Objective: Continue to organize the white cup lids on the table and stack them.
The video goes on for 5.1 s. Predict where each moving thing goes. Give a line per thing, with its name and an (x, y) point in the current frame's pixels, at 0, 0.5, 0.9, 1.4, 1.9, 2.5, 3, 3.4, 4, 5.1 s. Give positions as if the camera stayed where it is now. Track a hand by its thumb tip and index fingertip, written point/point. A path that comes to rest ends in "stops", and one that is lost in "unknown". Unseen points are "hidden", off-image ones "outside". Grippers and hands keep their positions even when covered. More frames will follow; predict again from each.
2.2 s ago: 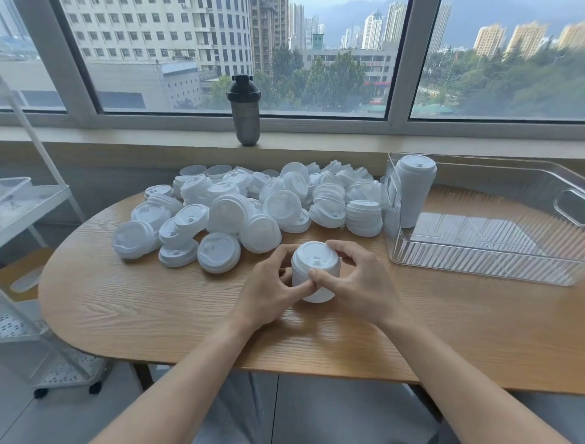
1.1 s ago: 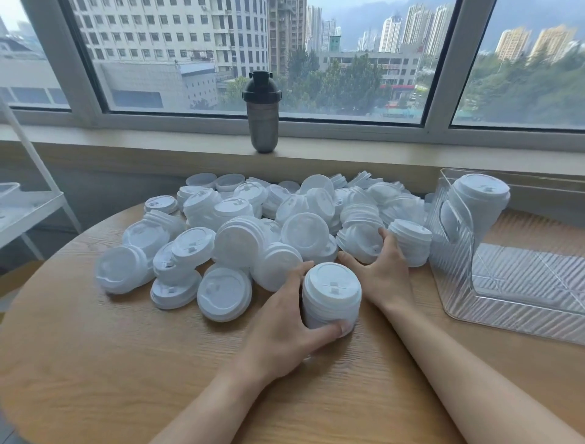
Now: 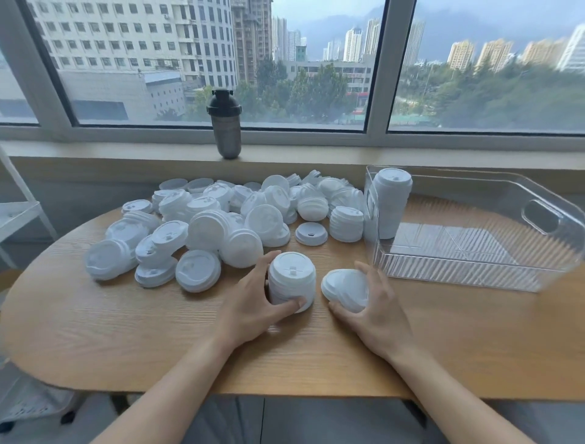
tall stack of white cup lids: (292, 281) (295, 289) (296, 289) (298, 291) (304, 294) (304, 295) (303, 295) (304, 294) (304, 294) (304, 300)
small bunch of white cup lids: (347, 287) (365, 302) (402, 299) (394, 316) (378, 301) (305, 280) hidden hidden hidden hidden
few nested white cup lids: hidden (343, 301) (355, 291) (355, 291) (355, 291) (355, 291) (357, 286) (354, 286) (348, 293) (313, 279)
left hand: (304, 303)/(283, 251) (307, 314)/(289, 261) (307, 312)/(287, 260) (308, 316)/(290, 260) (315, 329)/(295, 265) (316, 326)/(294, 260) (312, 308)/(294, 263) stops
right hand: (330, 305)/(355, 263) (355, 320)/(375, 274) (382, 302)/(414, 288) (381, 327)/(403, 287) (370, 319)/(386, 284) (295, 297)/(313, 263) (358, 284)/(366, 263) (348, 301)/(363, 270) (337, 307)/(360, 263) (304, 289)/(325, 255)

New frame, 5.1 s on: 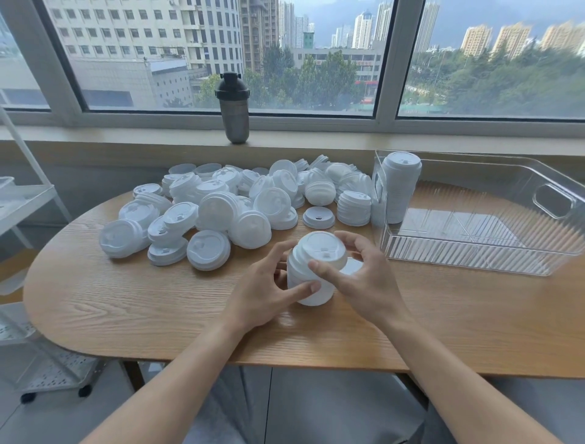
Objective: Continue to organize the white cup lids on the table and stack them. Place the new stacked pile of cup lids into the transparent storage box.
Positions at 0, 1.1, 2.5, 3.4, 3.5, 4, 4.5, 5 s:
tall stack of white cup lids: (312, 277) (313, 270) (312, 271) (310, 270) (310, 271) (388, 240) (457, 189) (428, 196)
white cup lid: (352, 267) (353, 274) (314, 254) hidden hidden hidden hidden hidden
left hand: (319, 286)/(304, 243) (319, 287)/(304, 243) (318, 287)/(306, 236) (305, 268)/(297, 245) (296, 256)/(292, 241) (300, 262)/(299, 257) (346, 248)/(349, 244) (351, 246)/(351, 236)
right hand: (312, 265)/(333, 235) (355, 273)/(363, 249) (301, 271)/(321, 239) (307, 286)/(327, 244) (298, 308)/(333, 245) (370, 284)/(398, 241) (443, 217)/(461, 198) (421, 222)/(430, 199)

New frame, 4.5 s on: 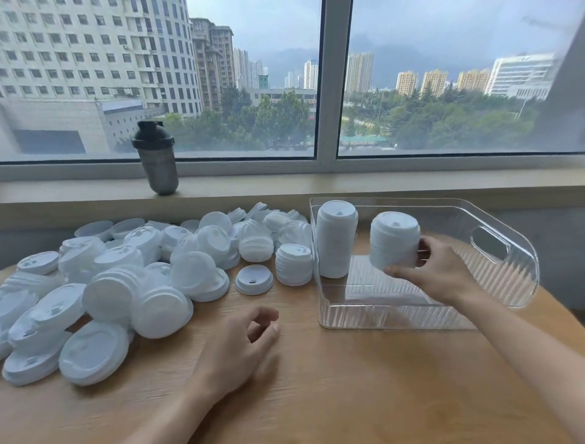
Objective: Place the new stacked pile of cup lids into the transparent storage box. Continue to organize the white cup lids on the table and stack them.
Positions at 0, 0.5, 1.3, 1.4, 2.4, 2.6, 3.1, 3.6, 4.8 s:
tall stack of white cup lids: (394, 241) (369, 245) (371, 251) stops
short stack of white cup lids: (94, 352) (94, 352) (94, 352) (94, 352) (89, 353) (92, 350) (98, 353) (160, 383) (212, 395)
small stack of white cup lids: (162, 312) (162, 312) (162, 312) (162, 312) (162, 312) (162, 312) (175, 317) (274, 364) (290, 364)
left hand: (278, 326)/(281, 319) (284, 321)/(284, 307) (280, 322)/(281, 319) (279, 324)/(280, 320) (92, 383)/(58, 339) (112, 368)/(69, 320) (125, 369)/(84, 323) (187, 404)/(160, 339) (233, 398)/(211, 332)
right hand: (384, 273)/(401, 248) (365, 274)/(373, 245) (390, 269)/(404, 252) (403, 257)/(411, 246) (162, 369)/(183, 316) (139, 351)/(175, 294) (151, 345)/(185, 290) (252, 394)/(280, 321) (280, 380)/(306, 326)

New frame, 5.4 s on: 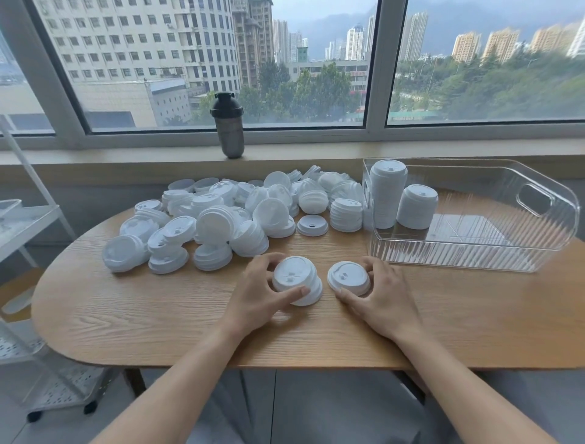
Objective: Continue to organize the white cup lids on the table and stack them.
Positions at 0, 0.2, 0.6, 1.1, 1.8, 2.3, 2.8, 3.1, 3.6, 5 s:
short stack of white cup lids: (295, 276) (285, 271) (264, 265) (285, 278) (253, 275) stops
white cup lid: (309, 293) (309, 293) (309, 293) (314, 298) (310, 289) (303, 283) (296, 277) (316, 275) hidden hidden
small stack of white cup lids: (348, 278) (350, 278) (349, 281) (349, 280) (351, 280) (347, 282) (337, 286) (337, 290) (328, 287) (325, 286)
left hand: (307, 291)/(284, 258) (303, 281)/(275, 257) (277, 269)/(250, 249) (294, 290)/(295, 251) (317, 303)/(308, 261) (306, 293)/(295, 253) (311, 289)/(286, 253) (332, 289)/(305, 258) (340, 299)/(320, 259) (260, 283)/(248, 250)
right hand: (336, 288)/(362, 259) (340, 287)/(363, 256) (344, 290)/(356, 258) (344, 293)/(355, 260) (345, 293)/(357, 262) (342, 292)/(356, 262) (341, 298)/(346, 268) (333, 298)/(343, 267) (346, 285)/(347, 268) (331, 302)/(336, 267)

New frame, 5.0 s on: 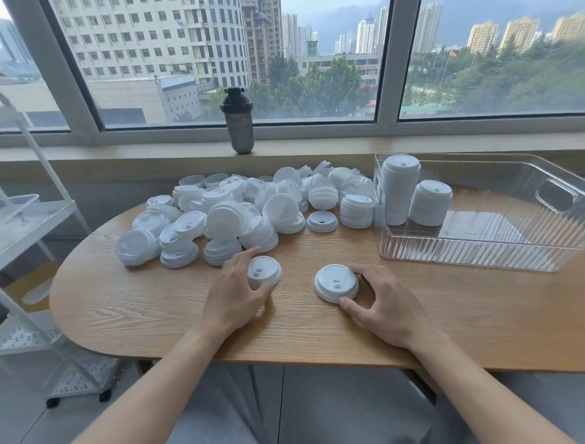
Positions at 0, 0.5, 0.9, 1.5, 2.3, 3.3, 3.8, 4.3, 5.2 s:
short stack of white cup lids: (263, 273) (280, 271) (335, 272) hidden hidden hidden hidden hidden hidden
small stack of white cup lids: (335, 283) (336, 283) (335, 284) (336, 283) (300, 260) (300, 256) (307, 274) (309, 276) (349, 285)
single white cup lid: (322, 222) (322, 222) (322, 222) (322, 222) (322, 222) (322, 224) (349, 267) (355, 286) hidden
left hand: (270, 279)/(258, 246) (286, 284)/(267, 247) (341, 292)/(323, 258) (349, 299)/(331, 265) (306, 276)/(292, 238) (310, 268)/(300, 236) (317, 289)/(305, 249) (317, 296)/(304, 254) (359, 307)/(345, 265)
right hand: (342, 299)/(347, 263) (342, 299)/(348, 265) (355, 284)/(358, 259) (351, 284)/(349, 267) (332, 251)/(336, 231) (316, 228)/(334, 211) (341, 269)/(358, 251) (346, 298)/(363, 260) (363, 282)/(360, 267)

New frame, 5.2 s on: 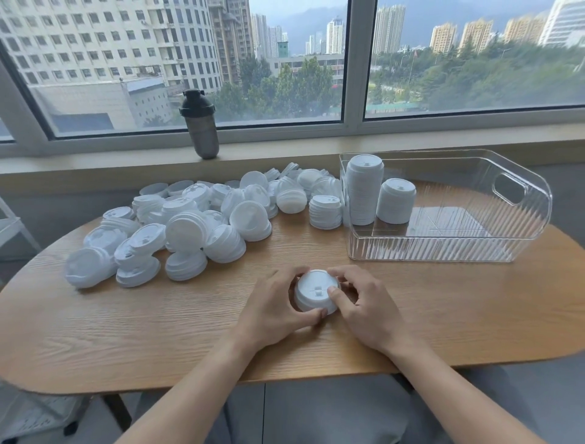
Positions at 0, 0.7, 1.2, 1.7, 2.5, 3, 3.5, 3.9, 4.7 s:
small stack of white cup lids: (316, 291) (322, 292) (355, 278) (416, 202) (399, 184) hidden hidden hidden hidden
medium stack of white cup lids: (325, 211) (325, 211) (325, 211) (325, 211) (325, 211) (326, 209) (317, 232) (300, 268) (291, 265)
left hand: (326, 313)/(312, 270) (322, 316)/(314, 264) (316, 288)/(301, 248) (334, 236)/(324, 207) (327, 223)/(316, 206) (338, 214)/(313, 191) (329, 242)/(310, 218) (309, 289)/(293, 247) (300, 280)/(284, 249)
right hand: (330, 287)/(327, 272) (312, 307)/(331, 264) (341, 291)/(367, 255) (405, 212)/(424, 188) (391, 188)/(409, 174) (406, 196)/(415, 175) (373, 260)/(369, 247) (304, 286)/(321, 246) (323, 270)/(344, 247)

